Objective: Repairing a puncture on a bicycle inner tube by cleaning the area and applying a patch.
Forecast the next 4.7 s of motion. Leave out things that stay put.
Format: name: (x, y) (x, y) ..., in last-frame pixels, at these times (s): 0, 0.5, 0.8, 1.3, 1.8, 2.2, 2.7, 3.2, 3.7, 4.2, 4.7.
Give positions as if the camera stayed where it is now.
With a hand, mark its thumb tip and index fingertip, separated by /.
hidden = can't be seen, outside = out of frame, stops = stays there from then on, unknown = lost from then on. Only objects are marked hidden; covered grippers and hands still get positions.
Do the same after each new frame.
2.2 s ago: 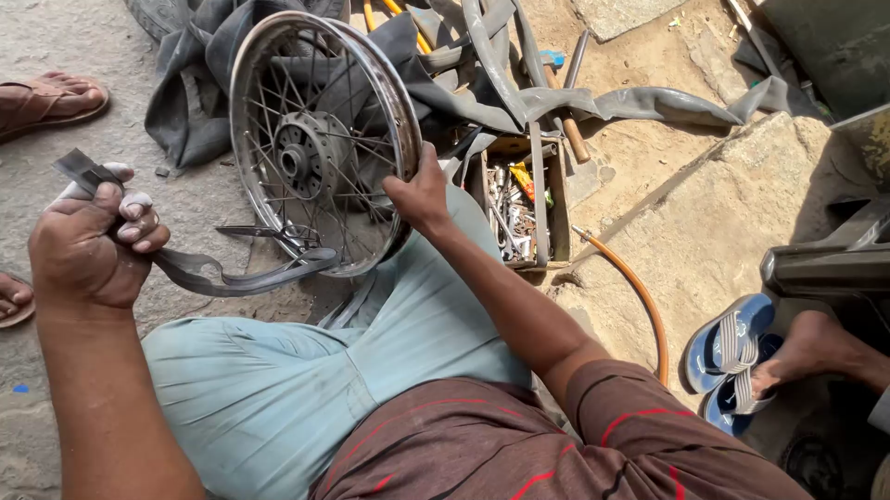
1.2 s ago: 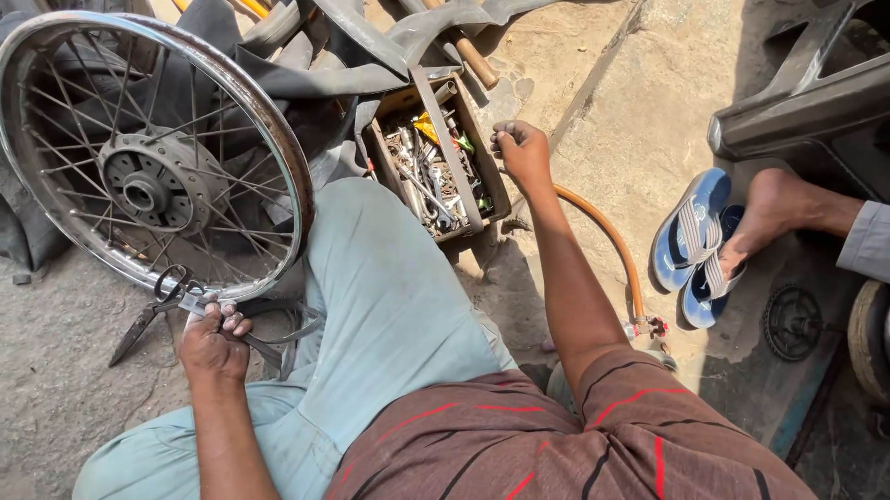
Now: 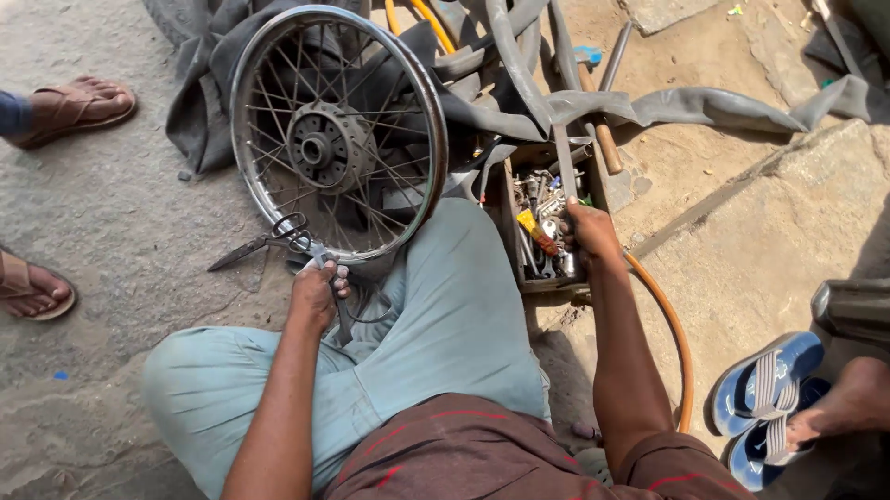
spoked metal wheel rim: (337, 136) (337, 136) (337, 136) (337, 136) (337, 136) (337, 136) (337, 136) (252, 202) (221, 252) (234, 264) (234, 264)
black rubber strip: (342, 308) (370, 311) (382, 270) (333, 278) (274, 288) (278, 324) (259, 350) (245, 359) (254, 350) (270, 297) (232, 314)
toolbox with handle: (553, 215) (661, 224) (417, 309) outside (106, 486) (120, 494) stops
left hand: (331, 261)/(335, 259) (354, 263)/(359, 261) (372, 254)/(373, 250) (329, 240)/(336, 237) (234, 269)/(239, 262) (199, 324)/(203, 303) (230, 329)/(231, 322) (207, 340)/(209, 331) (231, 324)/(230, 315) (189, 229)/(200, 232) (142, 286)/(142, 287)
right hand: (568, 198)/(564, 216) (741, 217)/(730, 238) unknown

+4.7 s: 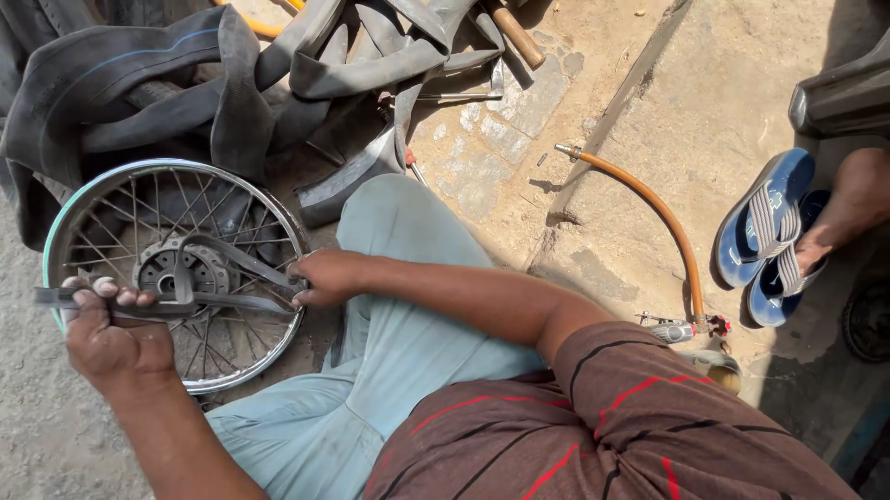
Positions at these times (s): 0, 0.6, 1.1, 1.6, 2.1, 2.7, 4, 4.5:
black rubber strip: (195, 301) (217, 268) outside outside outside outside outside outside
left hand: (76, 296)/(76, 296) (229, 260)/(236, 250) outside outside (327, 452)/(319, 455) outside outside outside
right hand: (300, 309)/(296, 287) (236, 290)/(221, 275) outside outside outside outside outside outside

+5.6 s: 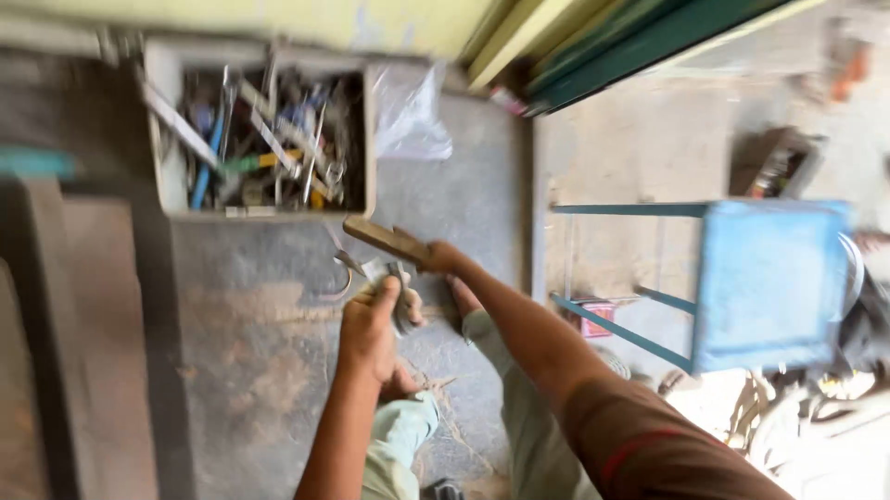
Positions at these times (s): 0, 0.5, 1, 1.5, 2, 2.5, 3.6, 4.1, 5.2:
black rubber strip: (394, 292) hidden hidden hidden hidden outside outside outside outside
wooden sanding block: (389, 242) hidden hidden hidden hidden hidden outside outside hidden

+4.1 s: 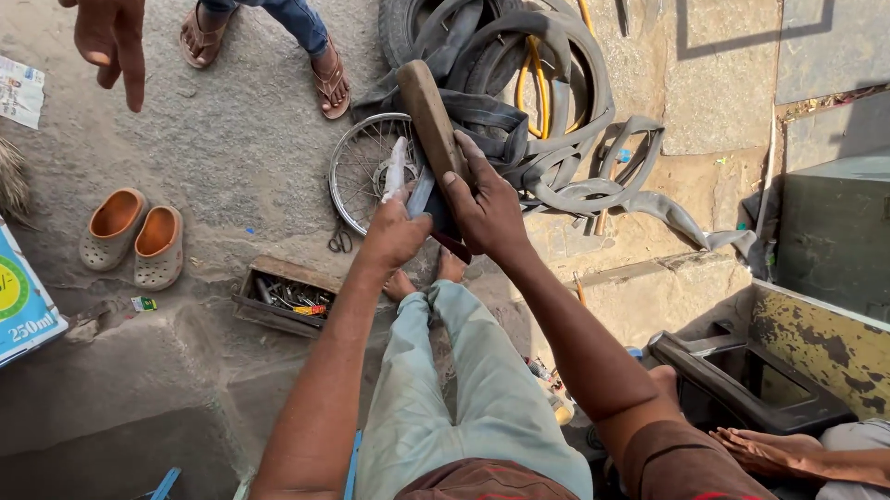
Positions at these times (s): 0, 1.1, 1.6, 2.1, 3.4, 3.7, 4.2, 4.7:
black rubber strip: (420, 197) (421, 214) (438, 270) (439, 268) (423, 300) (357, 292) (450, 297) (444, 303)
wooden sanding block: (435, 136) hidden (463, 278) (457, 306) (522, 331) stops
left hand: (425, 219)/(418, 187) (431, 221)/(435, 197) (449, 283)/(452, 253) (448, 287)/(450, 263) (424, 296)/(428, 279) (260, 228)/(260, 219) (446, 281)/(454, 275) (376, 220)/(378, 211)

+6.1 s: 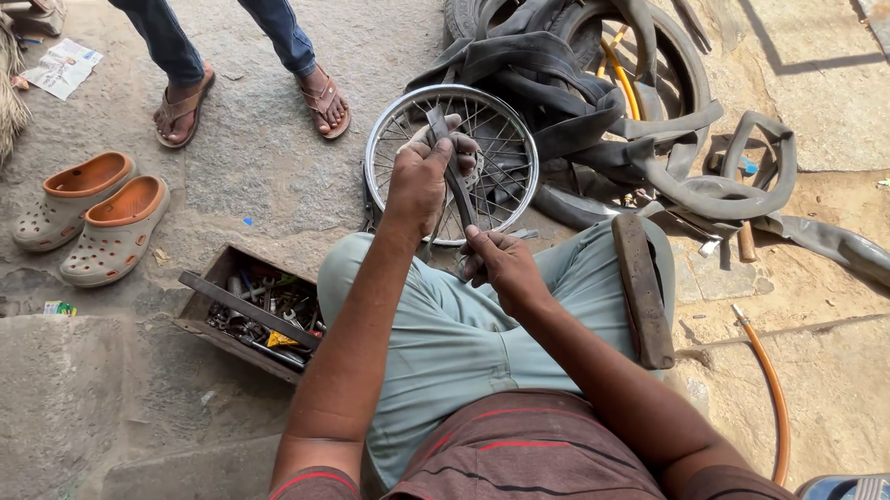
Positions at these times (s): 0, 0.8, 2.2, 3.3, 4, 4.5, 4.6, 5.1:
black rubber strip: (455, 183) (434, 162) (515, 209) (499, 234) (494, 227) (500, 240) (502, 238) (492, 248)
wooden sanding block: (642, 290) (642, 290) (642, 290) (633, 261) (637, 264) (624, 212) (562, 208) (523, 220)
left hand: (445, 133)/(457, 119) outside (512, 221)/(506, 196) (502, 239)/(500, 225) (499, 230)/(498, 217) (504, 238)/(505, 227) (505, 240)/(509, 228) (506, 250)/(515, 240)
right hand: (475, 228)/(466, 252) (563, 346)/(561, 346) (526, 190)/(520, 192) (617, 255)/(627, 232) (626, 262)/(646, 224) (615, 209)/(639, 174) (556, 215)/(575, 174) (518, 206)/(534, 169)

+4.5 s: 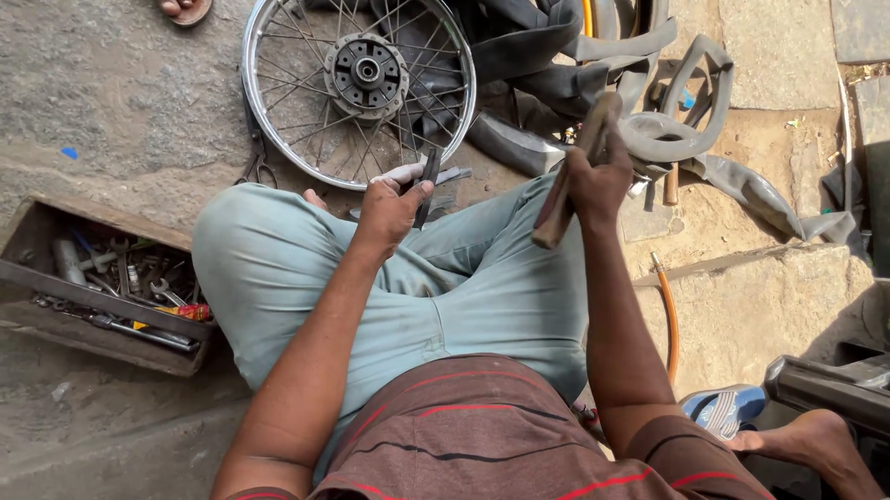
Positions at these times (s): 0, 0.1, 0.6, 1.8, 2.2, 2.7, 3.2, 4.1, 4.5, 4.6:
black rubber strip: (427, 185) (429, 183) (416, 194) (435, 200) (425, 201) (419, 211) (429, 205) (421, 203) stops
wooden sanding block: (577, 169) (506, 170) (449, 185) (511, 120) (505, 140) (451, 203) (500, 130) (459, 200) (492, 176) (499, 168)
left hand: (431, 184)/(433, 167) (433, 186)/(437, 169) (434, 198)/(444, 185) (434, 205)/(444, 180) (426, 206)/(437, 178) (433, 220)/(447, 180) (436, 221)/(451, 188) (436, 208)/(445, 181) (436, 195)/(446, 175) (434, 191)/(446, 176)
right hand: (562, 156)/(593, 112) (496, 164)/(523, 111) (450, 149)/(473, 99) (505, 106)/(541, 73) (488, 134)/(524, 97) (456, 168)/(477, 124) (501, 118)/(535, 86) (458, 168)/(481, 124) (490, 149)/(514, 111) (495, 151)/(517, 114)

